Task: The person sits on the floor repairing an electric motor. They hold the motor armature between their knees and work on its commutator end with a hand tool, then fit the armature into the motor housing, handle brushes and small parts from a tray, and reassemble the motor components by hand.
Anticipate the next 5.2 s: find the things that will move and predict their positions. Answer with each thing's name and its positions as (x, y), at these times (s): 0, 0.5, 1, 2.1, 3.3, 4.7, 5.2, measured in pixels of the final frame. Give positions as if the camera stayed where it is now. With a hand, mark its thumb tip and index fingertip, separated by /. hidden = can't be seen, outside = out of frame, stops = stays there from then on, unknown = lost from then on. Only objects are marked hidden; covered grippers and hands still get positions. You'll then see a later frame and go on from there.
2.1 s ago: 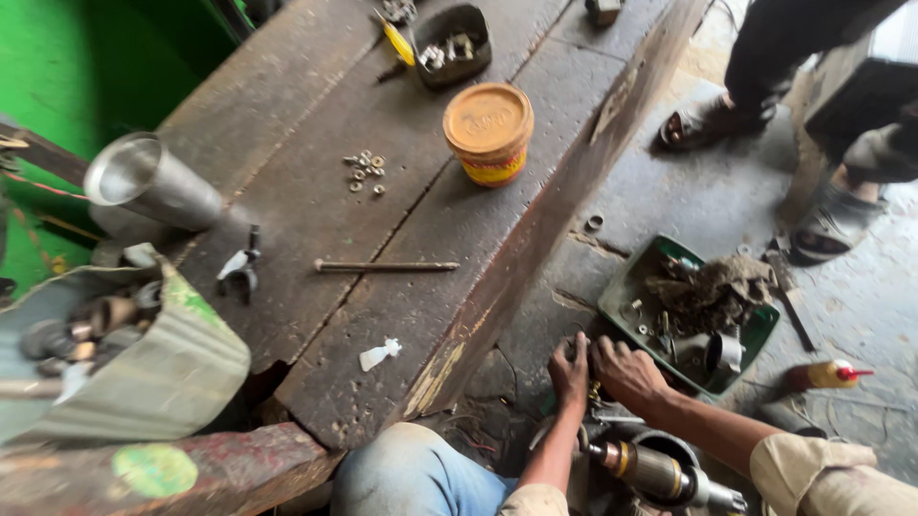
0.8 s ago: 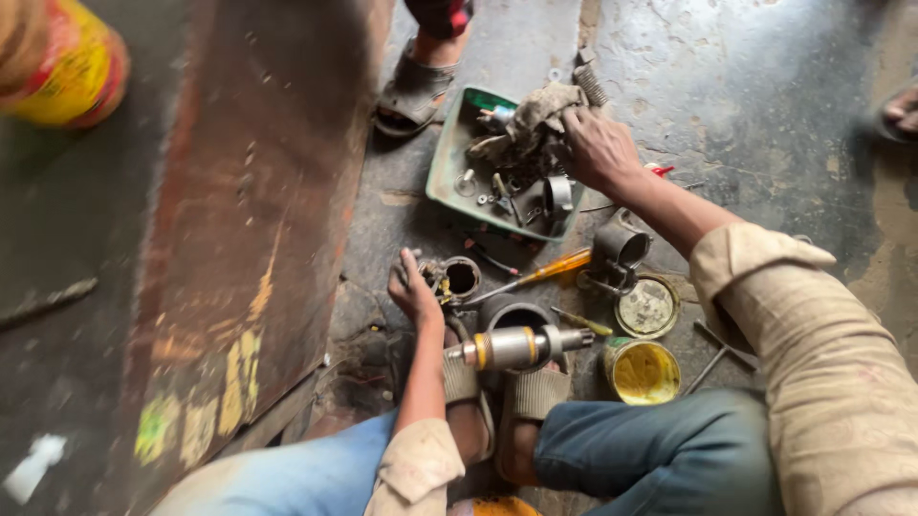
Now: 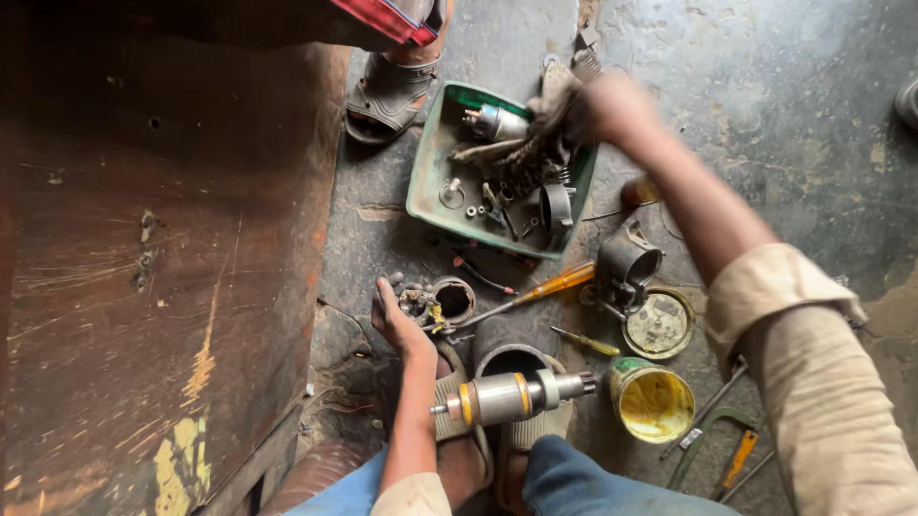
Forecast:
leopard-patterned rag: (545, 126) (592, 121) stops
small yellow-green screwdriver: (588, 343) (588, 343) (588, 343) (588, 343) (558, 304) (439, 294) (424, 295)
left hand: (377, 281)/(398, 274) (380, 283)/(400, 278) (382, 285)/(402, 279) (379, 287)/(400, 282) (380, 283)/(394, 275) (400, 288)/(410, 285) (387, 290)/(399, 280)
right hand: (587, 95)/(575, 87) (491, 196)/(502, 172) (531, 188)/(521, 184) (531, 204)/(540, 189) (557, 318)/(552, 300) (445, 296)/(442, 303) (424, 311)/(422, 307)

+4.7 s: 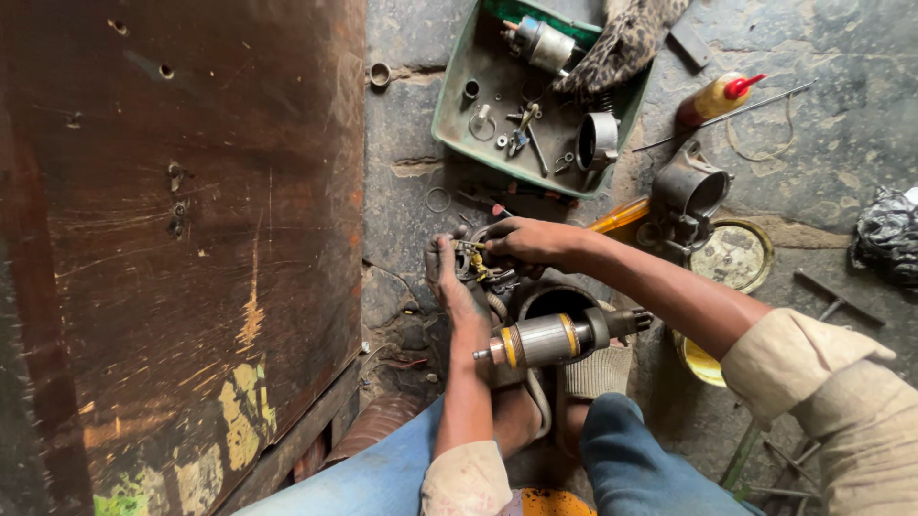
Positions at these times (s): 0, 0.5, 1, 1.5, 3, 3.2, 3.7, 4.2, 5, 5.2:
metal brush holder plate: (470, 261) (459, 255) (460, 256) (456, 258) (465, 273) (457, 276) stops
left hand: (440, 241)/(450, 238) (428, 244)/(440, 234) (424, 244)/(439, 228) (414, 245)/(438, 223) (428, 242)/(449, 229) (427, 248)/(446, 234) (428, 251)/(449, 233) (434, 249)/(468, 231) (423, 243)/(446, 242) (419, 246)/(439, 251)
right hand: (487, 247)/(485, 255) (467, 263)/(465, 261) (486, 248)/(486, 232) (495, 268)/(491, 255) (501, 288)/(486, 271) (501, 288)/(485, 272) (499, 284)/(483, 276) (480, 291)/(462, 262) (469, 282)/(448, 243) (470, 281)/(457, 251)

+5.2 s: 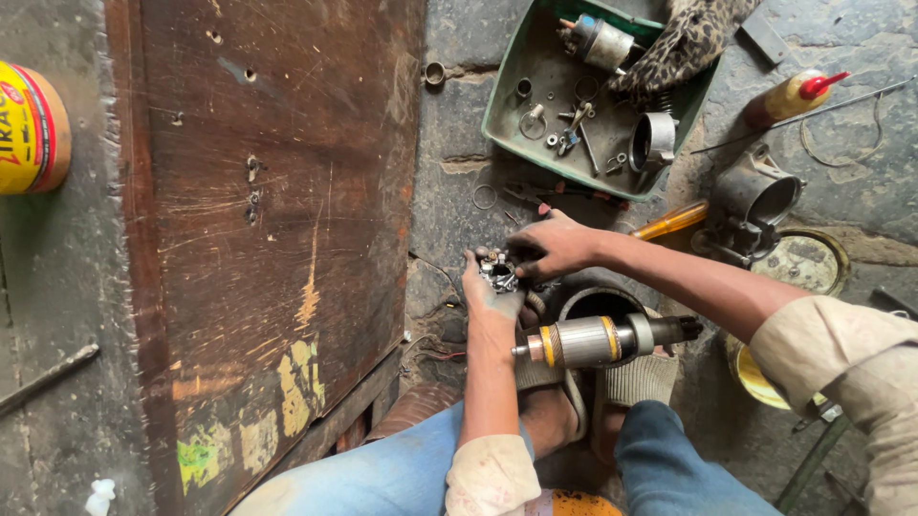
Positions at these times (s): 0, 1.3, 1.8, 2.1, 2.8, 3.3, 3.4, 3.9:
metal brush holder plate: (498, 274) (488, 262) (496, 265) (499, 264) (507, 263) (510, 260) (513, 258) (517, 254)
small yellow-green screwdriver: hidden (499, 258) (514, 272) (518, 292) hidden hidden hidden hidden
left hand: (464, 242)/(483, 248) (437, 250)/(477, 251) (441, 249)/(470, 233) (447, 248)/(486, 235) (460, 241)/(478, 242) (477, 245)/(487, 244) (486, 242)/(494, 248) (508, 238)/(488, 234)
right hand: (512, 279)/(501, 248) (513, 283)/(509, 259) (529, 290)/(518, 272) (540, 304)/(519, 290) (537, 280)/(552, 273) (533, 273)/(546, 273) (529, 269)/(542, 268) (537, 248)/(544, 252)

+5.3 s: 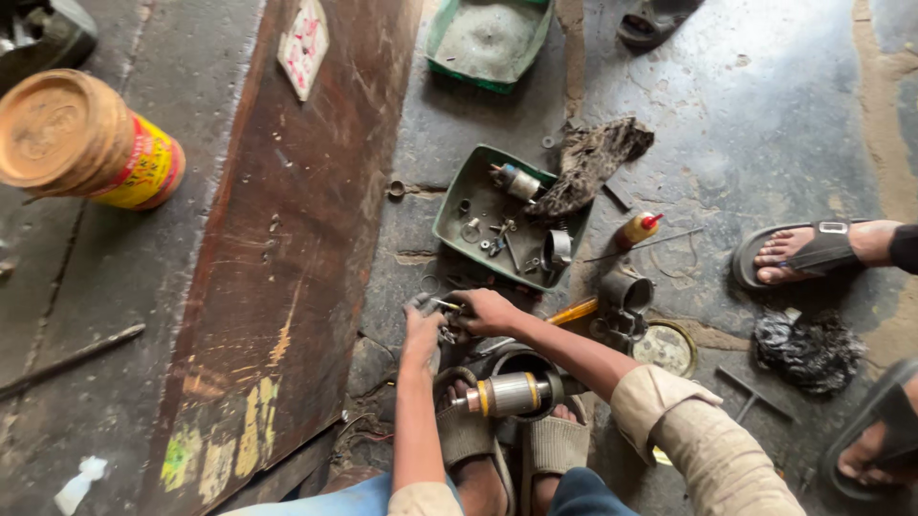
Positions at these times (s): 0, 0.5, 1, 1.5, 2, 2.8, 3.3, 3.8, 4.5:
metal brush holder plate: (442, 315) (427, 314) (424, 302) (438, 424) (473, 398) (457, 386) (478, 386) (482, 428) (445, 413)
small yellow-green screwdriver: (450, 305) (450, 288) (510, 290) (512, 376) (486, 366) (544, 342) (499, 444) (512, 453) (558, 400)
left hand: (446, 311)/(428, 287) (406, 294)/(410, 286) (376, 247)/(433, 247) (373, 374)/(455, 356) (447, 351)/(474, 373) (411, 335)/(456, 362) (416, 339)/(467, 350) (458, 386)/(486, 385) (394, 358)/(448, 378)
right hand: (453, 321)/(446, 301) (437, 304)/(440, 274) (502, 297)/(508, 281) (469, 429)/(495, 395) (478, 413)/(503, 384) (520, 394)/(506, 372) (480, 464)/(490, 438) (483, 477)/(493, 446) (517, 409)/(541, 404)

